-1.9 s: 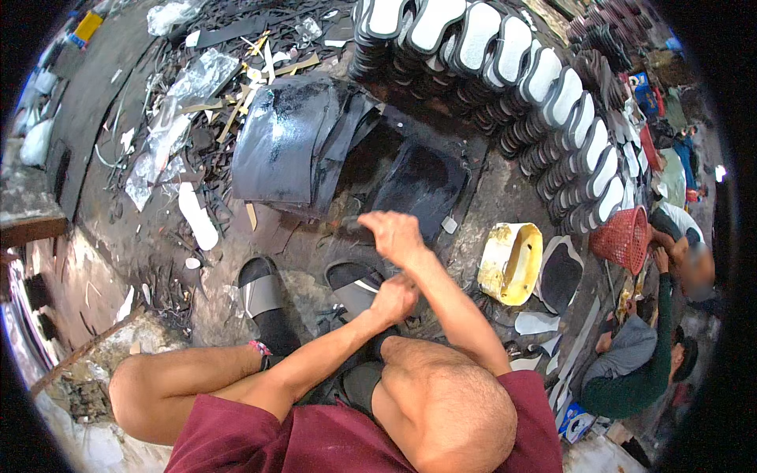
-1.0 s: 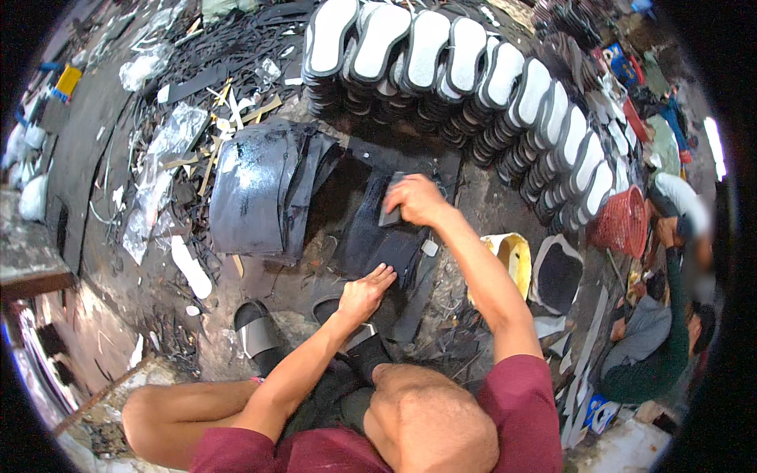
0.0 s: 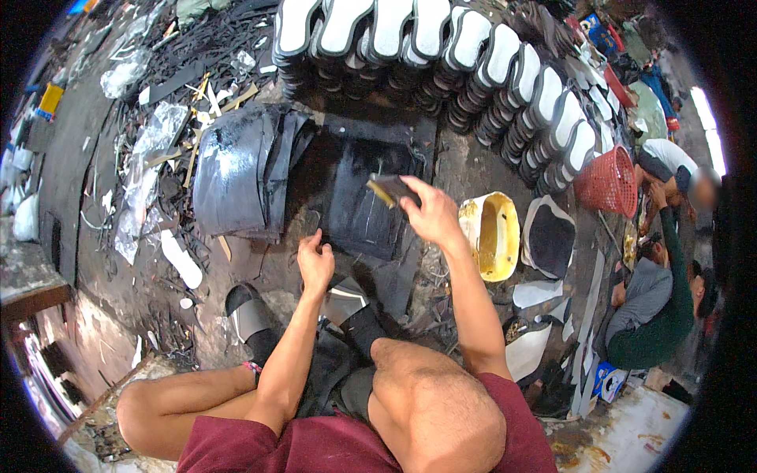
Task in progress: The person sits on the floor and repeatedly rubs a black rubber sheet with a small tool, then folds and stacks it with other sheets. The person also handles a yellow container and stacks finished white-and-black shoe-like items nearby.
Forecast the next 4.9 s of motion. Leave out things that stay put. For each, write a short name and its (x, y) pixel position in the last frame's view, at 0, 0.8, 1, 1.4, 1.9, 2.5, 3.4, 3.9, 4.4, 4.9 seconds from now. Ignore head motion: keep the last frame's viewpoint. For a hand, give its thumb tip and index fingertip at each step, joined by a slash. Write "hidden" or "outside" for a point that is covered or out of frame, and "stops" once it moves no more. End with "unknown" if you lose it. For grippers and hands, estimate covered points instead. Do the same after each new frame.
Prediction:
flat glue scraper: (392, 189) (356, 245) (391, 213) (505, 229) (480, 202) (391, 179) (390, 146) (326, 230) (385, 174) (400, 181)
black rubber sheet: (368, 199) (368, 199) (385, 199) (404, 175) (248, 172) stops
left hand: (325, 245)/(317, 229) (320, 247)/(323, 235) (336, 230)/(333, 222) (409, 217)/(395, 196) (209, 231)/(190, 229) (369, 265)/(380, 246) (373, 253)/(380, 231) (400, 298)/(406, 284) (375, 261)/(384, 243) (376, 259)/(389, 236)
right hand: (404, 200)/(403, 179) (372, 254)/(354, 245) (414, 237)/(406, 221) (505, 240)/(507, 239) (479, 219)/(485, 205) (392, 192)/(387, 176) (405, 154)/(399, 140) (347, 235)/(343, 218) (391, 192)/(381, 176) (417, 186)/(406, 174)

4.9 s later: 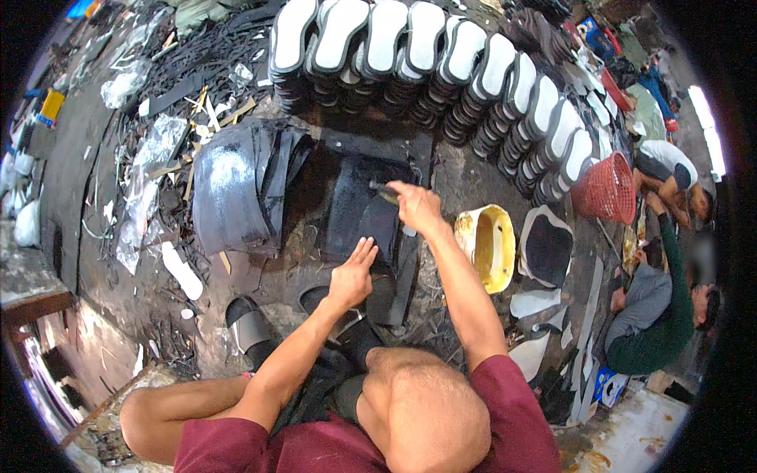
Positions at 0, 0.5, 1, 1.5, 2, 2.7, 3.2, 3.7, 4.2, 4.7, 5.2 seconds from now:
flat glue scraper: (386, 192) (374, 184) (342, 266) (478, 230) (479, 227) (506, 236) (523, 241) (555, 273) (379, 193) (309, 255) (321, 220)
black rubber sheet: (368, 213) (368, 213) (367, 213) (375, 198) (271, 150) (233, 188) stops
left hand: (364, 270)/(376, 247) (320, 259)/(316, 245) (315, 256)/(315, 247) (389, 231)/(367, 207) (239, 181)/(245, 170) (345, 271)/(357, 246) (335, 264)/(349, 239) (337, 258)/(312, 216) (350, 271)/(358, 253) (361, 282)/(364, 270) (370, 283)/(374, 260)
right hand: (402, 196)/(391, 184) (389, 192)/(382, 179) (368, 269)/(352, 260) (476, 244)/(485, 235) (480, 240)/(491, 226) (512, 245)/(521, 232) (525, 249)/(533, 240) (564, 289)/(569, 272) (385, 204)/(395, 187) (327, 251)/(313, 253) (344, 219)/(331, 213)

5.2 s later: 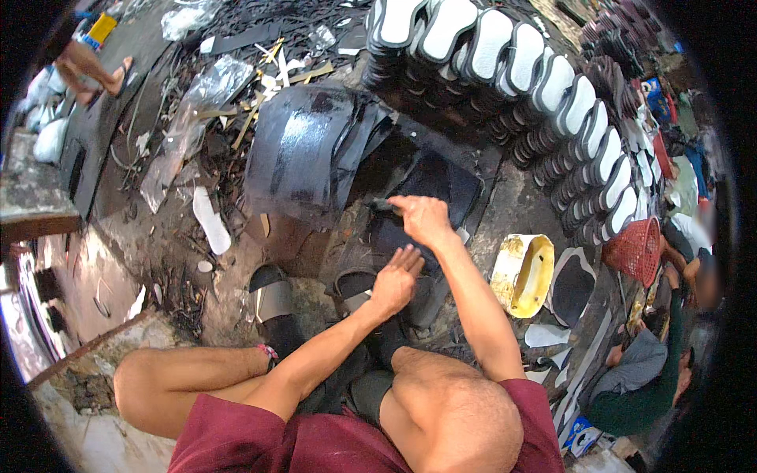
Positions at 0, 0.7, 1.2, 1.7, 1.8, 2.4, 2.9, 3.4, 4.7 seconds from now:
flat glue scraper: (381, 205) (425, 180) (442, 186) (401, 254) (402, 259) (410, 262) (482, 238) (432, 191) (422, 154)
black rubber sheet: (431, 195) (431, 195) (431, 195) (431, 195) (432, 208) (430, 183) (306, 152) stops
left hand: (411, 280)/(421, 258) (409, 270)/(421, 255) (415, 267)/(427, 254) (368, 238)/(364, 220) (372, 240)/(368, 223) (404, 223)/(390, 215) (269, 201)/(250, 193) (403, 267)/(412, 251) (403, 262)/(418, 241)
right hand: (405, 210)/(393, 201) (443, 186)/(433, 173) (462, 190)/(449, 180) (418, 271)/(405, 255) (418, 276)/(405, 259) (426, 280)/(412, 267) (492, 259)/(495, 241) (434, 216)/(436, 195) (433, 161)/(424, 152)

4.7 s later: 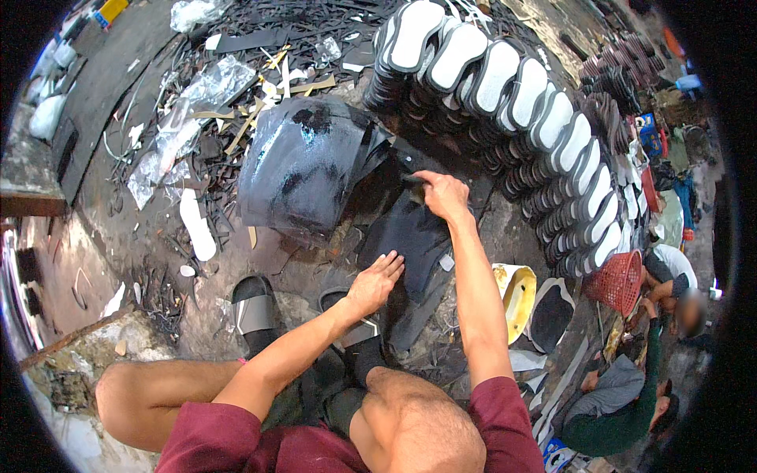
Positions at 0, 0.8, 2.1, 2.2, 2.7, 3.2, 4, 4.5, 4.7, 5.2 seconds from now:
flat glue scraper: (414, 179) (358, 271) (424, 194) (385, 232) (372, 260) (355, 246) (376, 277) (535, 277) (513, 258) (437, 226)
black rubber sheet: (406, 240) (406, 240) (406, 240) (406, 240) (406, 240) (406, 240) (422, 235) (419, 178) (306, 161) (300, 166)
left hand: (386, 285)/(402, 264) (398, 328)/(404, 317) (389, 302)/(404, 289) (390, 301)/(404, 287) (410, 309)/(411, 299) (406, 303)/(408, 284) (348, 252)/(353, 240) (369, 217)/(334, 196) (272, 192)/(241, 180) (398, 300)/(410, 278)
right hand: (424, 187)/(416, 177) (375, 275)/(366, 263) (437, 209)/(428, 199) (407, 238)/(393, 232) (392, 270)/(376, 263) (388, 253)/(372, 249) (399, 288)/(384, 278) (531, 285)/(544, 274) (508, 270)/(519, 259) (437, 241)/(435, 223)

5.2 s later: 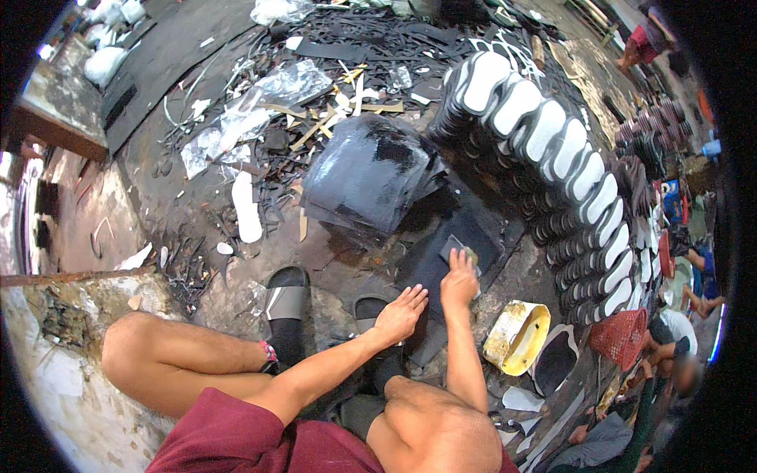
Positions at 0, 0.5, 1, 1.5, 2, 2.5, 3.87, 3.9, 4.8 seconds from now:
flat glue scraper: (458, 252) (318, 261) (348, 213) (482, 277) (452, 217) (391, 271) (478, 231) (473, 233) (426, 260)
left hand: (411, 316)/(425, 298) (401, 309)/(408, 289) (409, 316)/(414, 298) (405, 306)/(420, 296) (412, 307)/(425, 296) (415, 350)/(425, 338) (409, 307)/(416, 294) (407, 307)/(413, 294) (388, 276)/(391, 262)
right hand: (456, 266)/(457, 250) (341, 281)/(326, 263) (364, 234)/(353, 216) (496, 267)/(503, 260) (456, 223)/(457, 210) (407, 280)/(398, 270) (481, 238)/(479, 224) (480, 237)/(478, 223) (443, 271)/(432, 258)

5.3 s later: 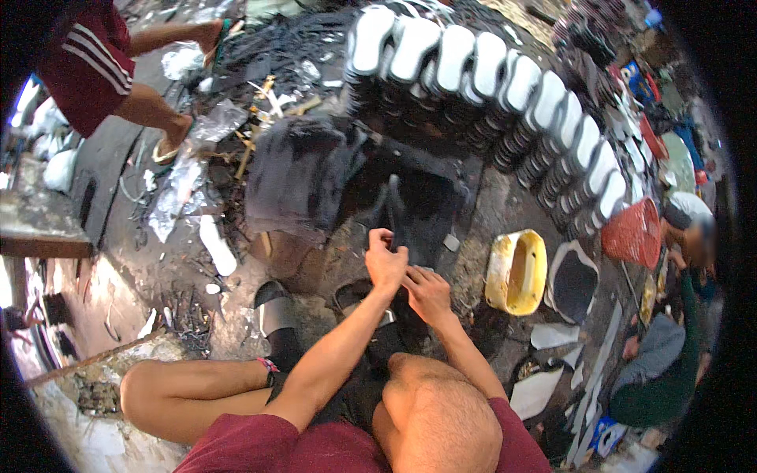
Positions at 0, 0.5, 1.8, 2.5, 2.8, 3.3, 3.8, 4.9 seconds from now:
flat glue scraper: (406, 274) (449, 259) (536, 273) (535, 232) (428, 197) (427, 199) (426, 198) (409, 164)
black rubber sheet: (413, 213) (300, 171) stops
left hand: (401, 244)/(388, 233) (271, 210)/(242, 202) (363, 252)/(364, 201) (371, 262)/(381, 255) (385, 271)/(394, 253) (340, 262)/(336, 250) (345, 296)/(338, 287) (388, 276)/(406, 264)
right hand: (412, 289)/(399, 274) (458, 278)/(458, 260) (542, 280)/(550, 270) (541, 241)/(549, 227) (432, 207)/(440, 193) (429, 209)/(437, 193) (426, 209)/(434, 194) (417, 174)/(416, 162)

